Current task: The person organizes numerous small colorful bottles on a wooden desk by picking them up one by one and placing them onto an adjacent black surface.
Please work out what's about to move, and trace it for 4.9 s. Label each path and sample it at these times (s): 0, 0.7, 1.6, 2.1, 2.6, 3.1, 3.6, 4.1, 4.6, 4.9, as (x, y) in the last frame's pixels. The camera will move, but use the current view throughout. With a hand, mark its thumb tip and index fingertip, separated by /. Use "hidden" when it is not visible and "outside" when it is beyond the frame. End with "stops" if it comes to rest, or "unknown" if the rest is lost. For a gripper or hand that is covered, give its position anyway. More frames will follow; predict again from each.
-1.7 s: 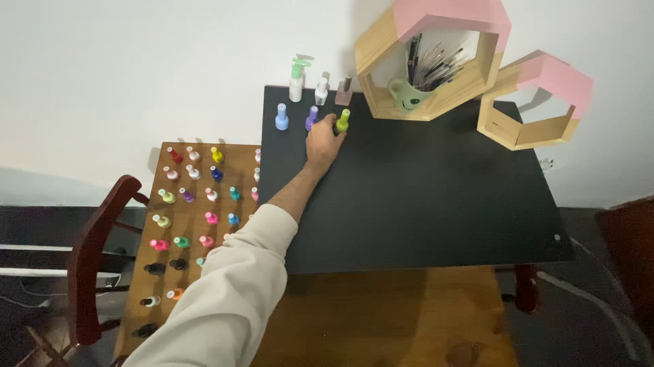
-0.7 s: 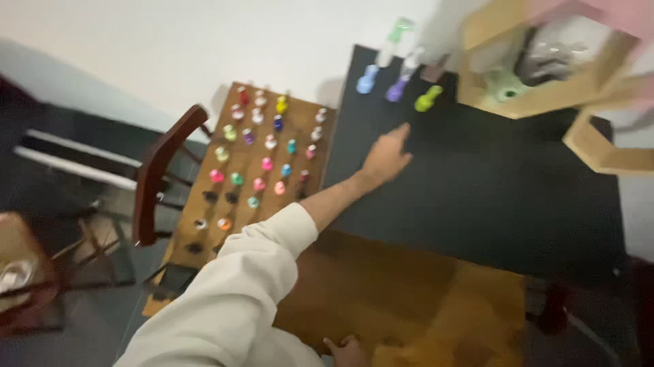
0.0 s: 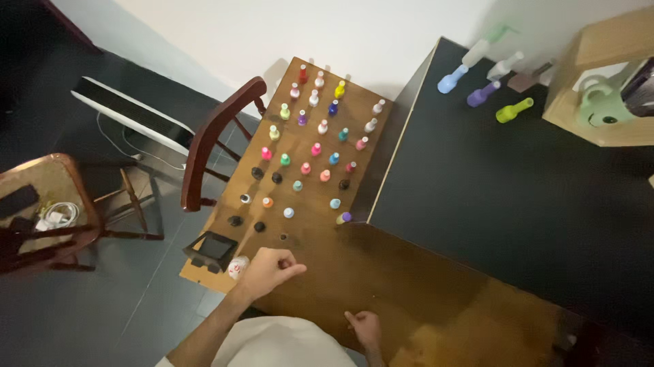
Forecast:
bright yellow nail polish bottle: (339, 90) (339, 90) (339, 90) (339, 90) (339, 90) (344, 88) (349, 86) (292, 108) (237, 143) (232, 158)
left hand: (305, 267)/(291, 275) (283, 230)/(285, 237) (290, 214)/(279, 217) (302, 136)/(304, 151) (339, 79)/(346, 75) (340, 93)/(350, 94) (347, 85)/(353, 76) (295, 110)/(294, 102) (241, 147)/(243, 137) (236, 162)/(238, 153)
right hand: (346, 313)/(349, 325) (362, 299)/(362, 316) (360, 304)/(364, 321) (361, 304)/(378, 323) (360, 307)/(362, 322) (361, 305)/(360, 323) (360, 303)/(359, 322) stops

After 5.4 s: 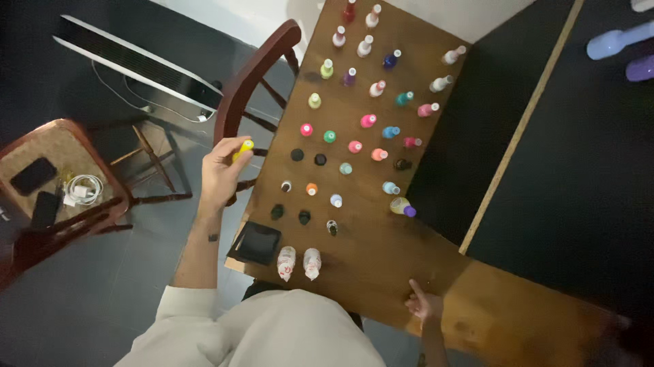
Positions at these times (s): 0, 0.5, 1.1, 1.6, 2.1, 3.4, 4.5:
bright yellow nail polish bottle: (243, 151) (253, 157) (336, 108) (330, 109) stops
pale yellow-green nail polish bottle: (315, 101) (315, 101) (315, 101) (312, 98) (309, 95) (615, 96) (562, 80)
left hand: (249, 151)/(251, 141) (259, 160)/(262, 149) (334, 110)/(336, 108) (321, 105)/(330, 90) (309, 101)/(315, 93) (589, 96)/(577, 100) (545, 98)/(549, 56)
right hand: (409, 282)/(412, 293) (409, 278)/(408, 293) (406, 275)/(407, 290) (407, 278)/(405, 286) (402, 303)/(407, 273) (400, 272)/(398, 291) (399, 274)/(397, 292)

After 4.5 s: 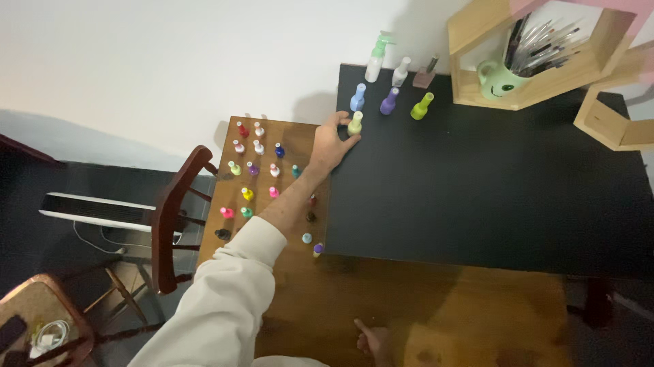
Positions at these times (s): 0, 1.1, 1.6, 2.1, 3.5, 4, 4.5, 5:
bright yellow nail polish bottle: (247, 194) (247, 194) (247, 194) (247, 194) (224, 181) (294, 195) (389, 152) (394, 128)
left hand: (359, 136)/(347, 114) (194, 250)/(182, 273) (227, 215)/(228, 213) (247, 199)/(243, 190) (232, 185)/(228, 176) (303, 204)/(297, 194) (391, 161)/(391, 147) (390, 141)/(390, 123)

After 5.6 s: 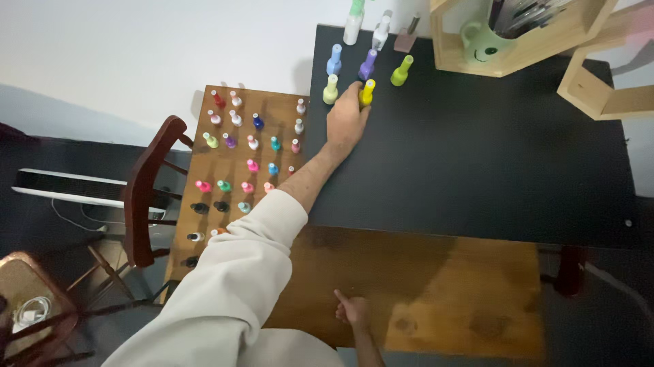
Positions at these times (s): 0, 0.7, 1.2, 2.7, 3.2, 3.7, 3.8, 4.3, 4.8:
left hand: (367, 107)/(362, 86) (369, 129)/(358, 107) (296, 228)/(304, 213) (278, 169)/(279, 166) (270, 173)/(275, 172) (261, 169)/(265, 143) (244, 162)/(250, 151) (233, 211)/(229, 224) (232, 211)/(220, 228)
right hand: (335, 290)/(339, 310) (334, 290)/(338, 308) (335, 293)/(341, 313) (337, 295)/(342, 314) (340, 293)/(343, 316) (341, 295)/(346, 312) (341, 296)/(348, 314) (341, 296)/(346, 313) (347, 299)/(353, 316)

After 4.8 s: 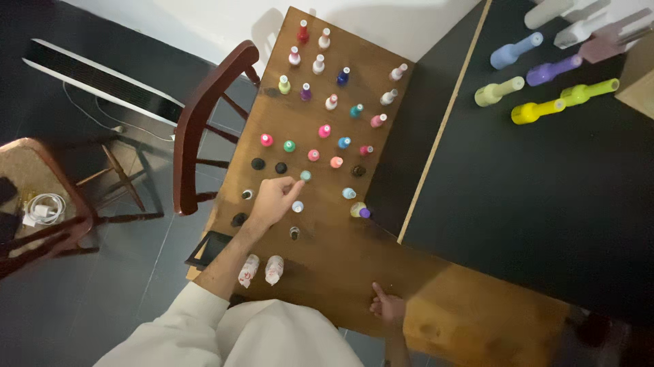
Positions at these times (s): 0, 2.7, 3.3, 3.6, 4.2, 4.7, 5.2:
dark red nail polish bottle: (302, 32) (297, 29) (259, 108) (255, 145) (280, 167) (303, 174) (378, 185)
left hand: (301, 182)/(284, 198) (296, 38)/(299, 30) (265, 115)/(265, 106) (257, 149)/(260, 141) (285, 169)/(284, 158) (306, 177)/(304, 168) (375, 186)/(379, 168)
right hand: (374, 284)/(374, 300) (372, 305)/(373, 296) (384, 285)/(387, 304) (384, 282)/(391, 302) (378, 275)/(379, 290) stops

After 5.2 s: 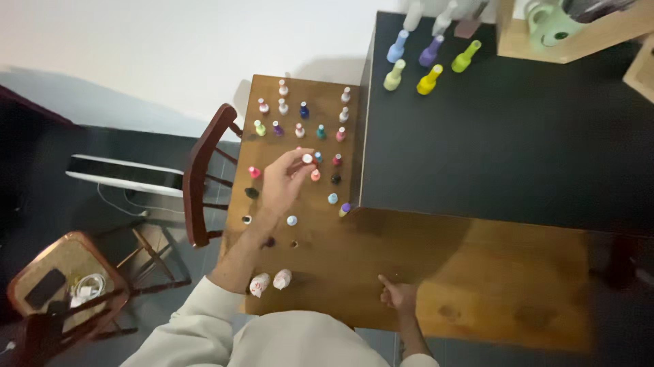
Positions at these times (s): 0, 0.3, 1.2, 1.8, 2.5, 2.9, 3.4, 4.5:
dark red nail polish bottle: (306, 160) (361, 173) (454, 101) (460, 84) stops
left hand: (314, 168)/(312, 153) (367, 173)/(369, 162) (453, 109)/(455, 90) (450, 96)/(452, 79) (452, 96)/(446, 76) (451, 103)/(443, 77) (440, 135)/(434, 111) (216, 268)/(215, 276)

